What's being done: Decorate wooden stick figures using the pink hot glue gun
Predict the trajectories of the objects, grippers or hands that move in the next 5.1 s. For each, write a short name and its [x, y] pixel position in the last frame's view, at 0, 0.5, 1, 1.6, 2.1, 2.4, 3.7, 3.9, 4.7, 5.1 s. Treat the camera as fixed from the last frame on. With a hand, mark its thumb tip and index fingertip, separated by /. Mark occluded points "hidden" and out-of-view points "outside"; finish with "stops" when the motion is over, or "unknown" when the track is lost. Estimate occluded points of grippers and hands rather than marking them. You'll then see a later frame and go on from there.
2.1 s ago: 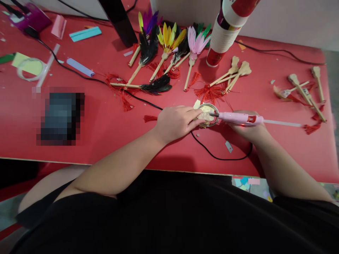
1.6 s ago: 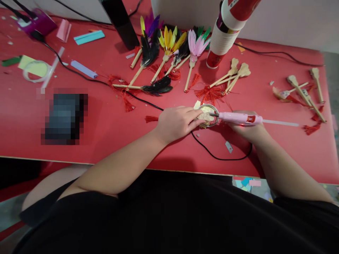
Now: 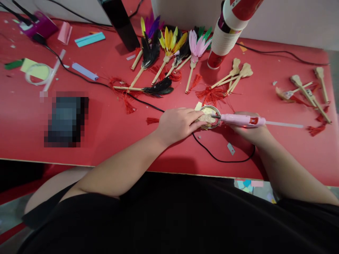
wooden stick figure with red tassel: [201, 119] [202, 119] [202, 120] [203, 120] [202, 120] [203, 120] [198, 113] [197, 112] [198, 115] [199, 116]
left hand: [207, 123]/[202, 116] [208, 124]/[202, 116] [207, 123]/[203, 115] [208, 124]/[202, 116] [206, 124]/[203, 115] [207, 124]/[203, 117] [204, 117]/[198, 110] [203, 116]/[198, 109] [205, 119]/[200, 112] [205, 120]/[201, 113]
right hand: [225, 122]/[235, 127] [226, 123]/[230, 127] [226, 125]/[229, 125] [226, 126]/[227, 126] stops

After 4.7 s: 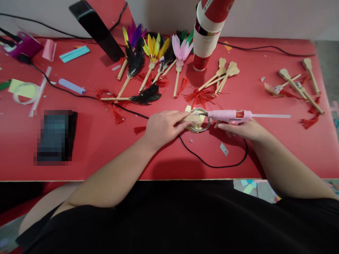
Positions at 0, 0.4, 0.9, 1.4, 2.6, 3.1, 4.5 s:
right hand: [215, 126]/[213, 124] [214, 127]/[212, 123] [215, 132]/[209, 126] [214, 128]/[208, 123] [212, 131]/[211, 128] [213, 126]/[211, 122] [218, 131]/[209, 113]

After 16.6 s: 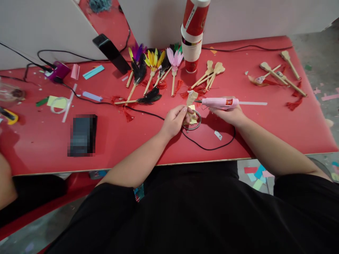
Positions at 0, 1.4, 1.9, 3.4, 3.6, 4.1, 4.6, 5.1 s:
pink hot glue gun: [220, 103] [212, 104] [211, 103] [212, 93] [210, 95] [207, 97] [209, 102] [214, 100]
right hand: [207, 108]/[203, 102] [198, 107]/[207, 110] [198, 106]/[207, 109] [210, 100]/[214, 98] [210, 100]/[219, 101] [207, 104]/[210, 94] [211, 108]/[213, 101] [209, 103]/[213, 103]

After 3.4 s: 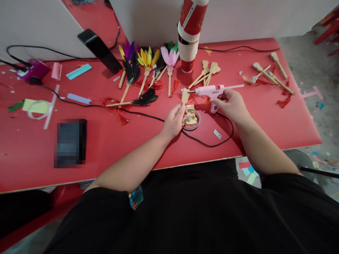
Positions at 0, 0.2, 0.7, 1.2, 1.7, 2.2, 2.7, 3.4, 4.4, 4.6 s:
pink hot glue gun: [210, 92] [208, 94] [205, 97] [206, 101] [212, 99] [207, 102] [206, 103] [212, 101] [203, 100] [210, 95]
right hand: [209, 99]/[212, 97] [208, 100]/[216, 101] [204, 103]/[207, 93] [209, 108]/[210, 101] [207, 102]/[211, 103] [203, 106]/[206, 103] [202, 107]/[207, 106] [206, 112]/[212, 106] [209, 111]/[206, 104] [209, 103]/[210, 103]

